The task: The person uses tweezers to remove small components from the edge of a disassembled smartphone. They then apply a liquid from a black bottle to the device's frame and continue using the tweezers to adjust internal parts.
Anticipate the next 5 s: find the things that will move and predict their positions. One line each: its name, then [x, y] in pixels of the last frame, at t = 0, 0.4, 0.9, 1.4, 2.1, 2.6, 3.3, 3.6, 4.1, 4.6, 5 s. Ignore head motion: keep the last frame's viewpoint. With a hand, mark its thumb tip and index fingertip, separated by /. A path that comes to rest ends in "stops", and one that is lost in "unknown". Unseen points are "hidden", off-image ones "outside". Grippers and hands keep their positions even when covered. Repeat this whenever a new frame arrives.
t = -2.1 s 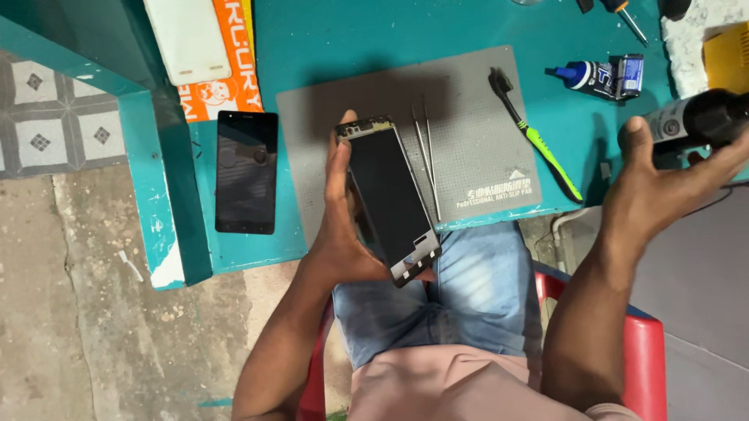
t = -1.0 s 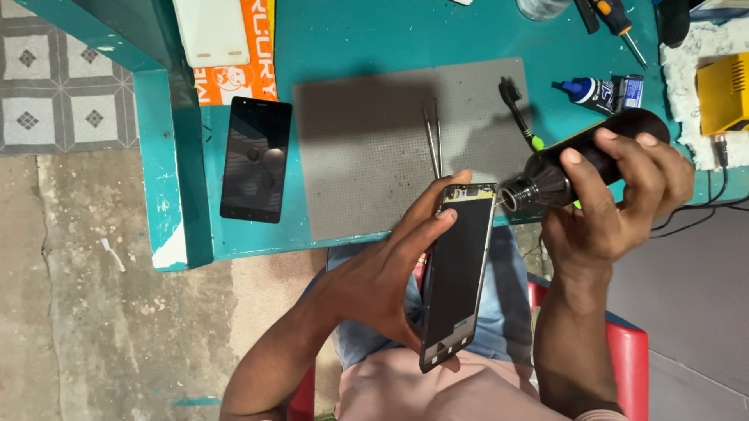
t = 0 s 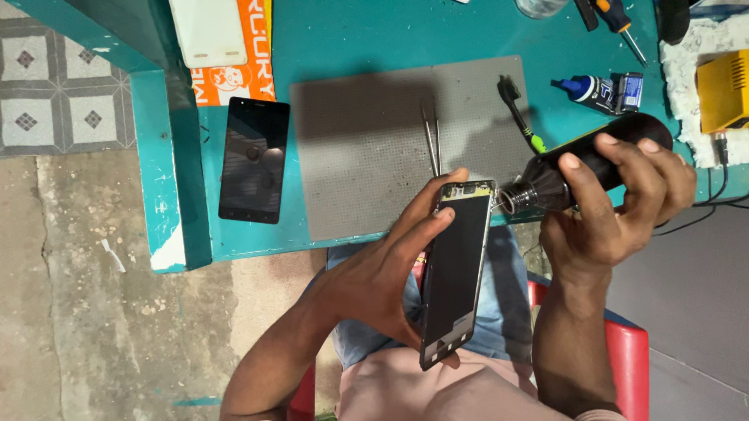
disassembled smartphone: [458, 272] [455, 269] [455, 265] [449, 253] [441, 240] [442, 236] [445, 237] [443, 235] [381, 178] [389, 168] [390, 176]
black bottle with white label: [591, 163] [585, 171] [579, 192] [561, 225] [548, 249] [555, 240] [553, 217] [565, 200] [655, 144] [656, 131] [656, 131]
metal tweezers: [432, 145] [432, 145] [432, 145] [432, 145] [432, 145] [432, 145] [432, 145] [432, 145] [432, 145] [432, 145] [487, 194]
left hand: [447, 369]/[446, 215] [449, 364]/[441, 213] [452, 360]/[444, 206] [443, 338]/[438, 185] [449, 331]/[416, 180] [448, 327]/[419, 178] [450, 328]/[430, 176] [447, 326]/[425, 174] [424, 245]/[335, 120] [425, 232]/[350, 100] [421, 241]/[352, 109]
right hand: [546, 167]/[559, 161] [554, 174]/[555, 169] [531, 204]/[546, 202] [547, 235]/[528, 232] [526, 257]/[515, 261] [527, 250]/[521, 251] [537, 226]/[522, 220] [545, 207]/[541, 198] [605, 154]/[697, 117] [470, 177]/[432, 144] [484, 182]/[450, 160]

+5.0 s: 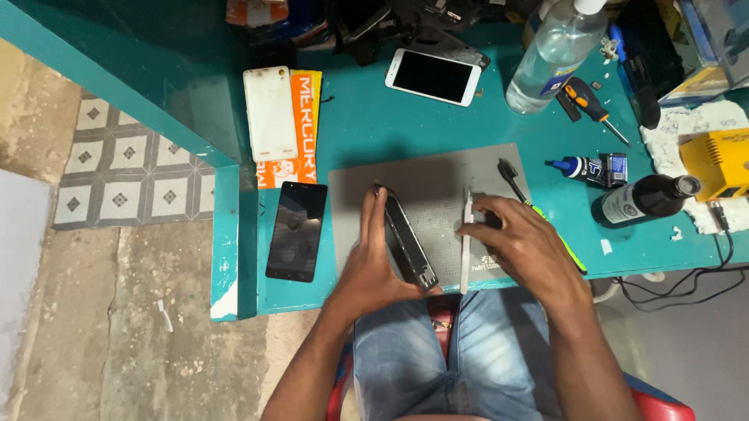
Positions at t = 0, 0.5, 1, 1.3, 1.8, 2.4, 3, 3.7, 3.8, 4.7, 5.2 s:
metal tweezers: [466, 240] [480, 244] [478, 239] [477, 234] [477, 242] [552, 243] [510, 267] [518, 316] [519, 316] [546, 322] [549, 320]
left hand: [436, 295]/[377, 189] [436, 294]/[375, 189] [435, 303]/[382, 189] [435, 306]/[386, 189] stops
right hand: [485, 242]/[453, 224] [506, 265]/[481, 243] [499, 247]/[475, 226] [515, 250]/[498, 219] [504, 248]/[481, 233] [545, 253]/[552, 231] [512, 290]/[511, 286] [511, 323]/[508, 320] [513, 325]/[511, 322] [542, 322]/[545, 312] [547, 320]/[552, 308]

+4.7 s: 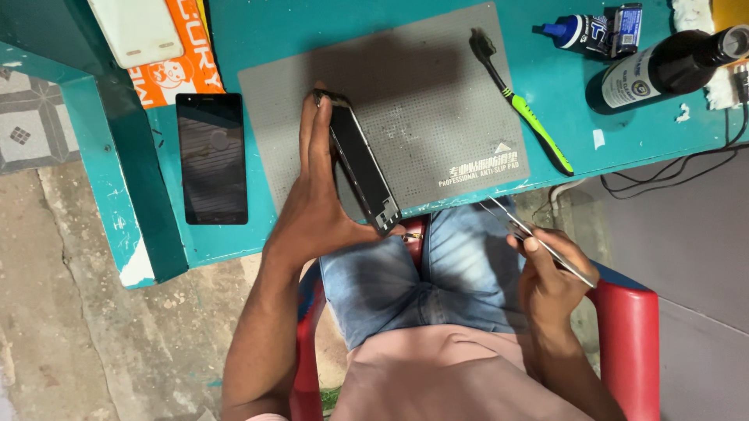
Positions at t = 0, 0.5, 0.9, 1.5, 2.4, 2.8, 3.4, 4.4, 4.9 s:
metal tweezers: [538, 242] [542, 236] [537, 250] [487, 225] [465, 242] [459, 253] [458, 255] [424, 190] [410, 163]
left hand: [403, 239]/[320, 99] [403, 240]/[321, 101] [405, 241]/[328, 103] [403, 239]/[332, 108] [409, 237]/[325, 100] [408, 234]/[329, 98] stops
right hand: [534, 237]/[538, 225] [540, 231]/[547, 216] [526, 259]/[532, 232] [477, 230]/[482, 209] [462, 245]/[468, 223] [452, 254]/[458, 236] [451, 258]/[455, 242] [420, 192]/[414, 177] [410, 165]/[398, 150]

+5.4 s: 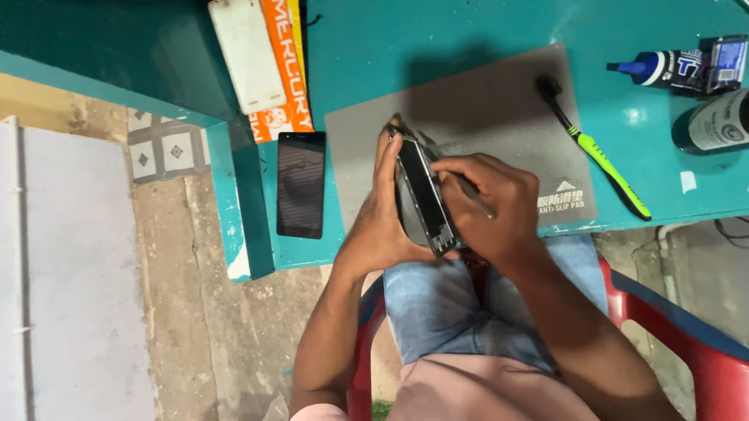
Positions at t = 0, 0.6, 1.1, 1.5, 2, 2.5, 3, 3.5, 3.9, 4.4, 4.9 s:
metal tweezers: [452, 173] [446, 177] [457, 201] [452, 178] [452, 177] [451, 172] [487, 245] [460, 217] [490, 276] [497, 292] [497, 289]
right hand: [448, 175]/[439, 162] [443, 178]/[434, 166] [450, 199]/[442, 184] [444, 178]/[437, 161] [442, 177]/[435, 160] [446, 174]/[439, 160] [475, 244]/[466, 225] [454, 221]/[446, 201] [479, 278]/[472, 256] [487, 301]/[479, 277] [489, 300]/[478, 275]

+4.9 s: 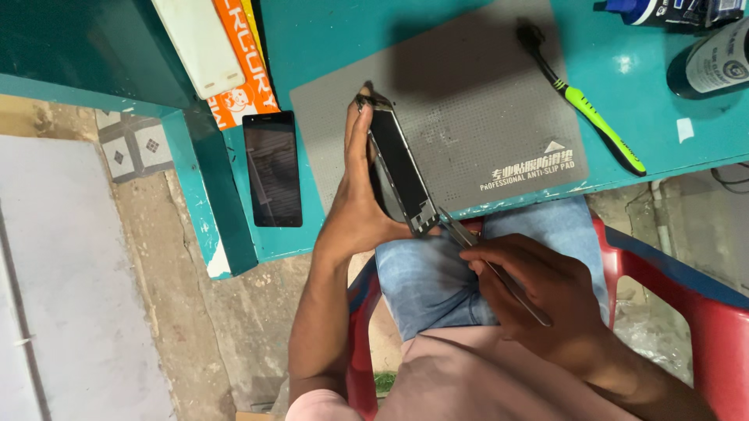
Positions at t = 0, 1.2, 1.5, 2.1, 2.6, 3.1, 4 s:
disassembled smartphone: [398, 164] [389, 155] [389, 142] [391, 137] [388, 138] [389, 141] [392, 147]
metal tweezers: [491, 265] [475, 247] [475, 245] [477, 228] [461, 206] [465, 231] [460, 226]
left hand: [441, 235]/[362, 107] [440, 214]/[347, 114] [439, 211]/[349, 86] [438, 208]/[351, 77] [435, 211]/[347, 78] [435, 214]/[349, 82] [439, 212]/[351, 87]
right hand: [484, 277]/[470, 252] [464, 256]/[456, 233] [464, 254]/[458, 231] [464, 233]/[453, 211] [448, 209]/[439, 191] [427, 228]/[427, 202] [442, 216]/[440, 193]

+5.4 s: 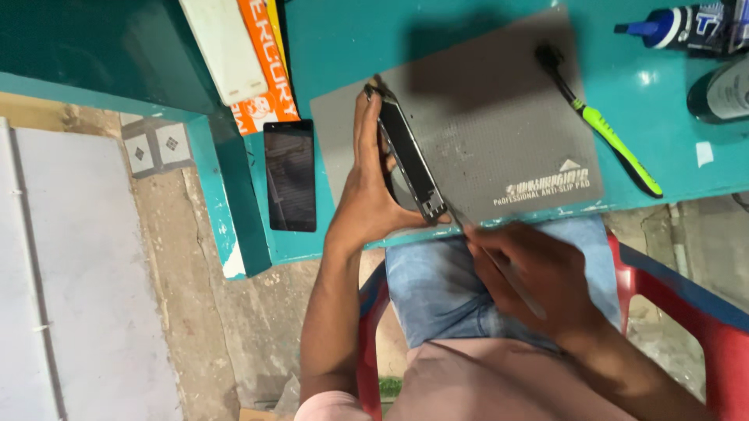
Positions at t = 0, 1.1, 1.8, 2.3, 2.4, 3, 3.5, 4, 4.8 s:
disassembled smartphone: [407, 153] [408, 157] [409, 157] [405, 157] [404, 160] [372, 161] [380, 169] [385, 181] [399, 219]
metal tweezers: [493, 256] [458, 174] [498, 254] [531, 263] [534, 257] [483, 171] [449, 164] stops
green and black toothbrush: [597, 120] [597, 120] [597, 120] [597, 120] [597, 120] [597, 120] [598, 95] [540, 264] [514, 267]
left hand: [450, 224]/[370, 96] [451, 226]/[371, 98] [453, 228]/[370, 99] [451, 226]/[365, 110] [452, 225]/[359, 109] [443, 218]/[309, 126] [456, 230]/[308, 134] [455, 244]/[313, 143] [455, 302]/[337, 169]
right hand: [470, 246]/[471, 229] [439, 172]/[437, 154] [475, 246]/[472, 224] [499, 256]/[499, 230] [503, 247]/[506, 222] [500, 182]/[474, 138] [603, 105]/[598, 79] [523, 239]/[516, 211] [501, 241]/[490, 212]

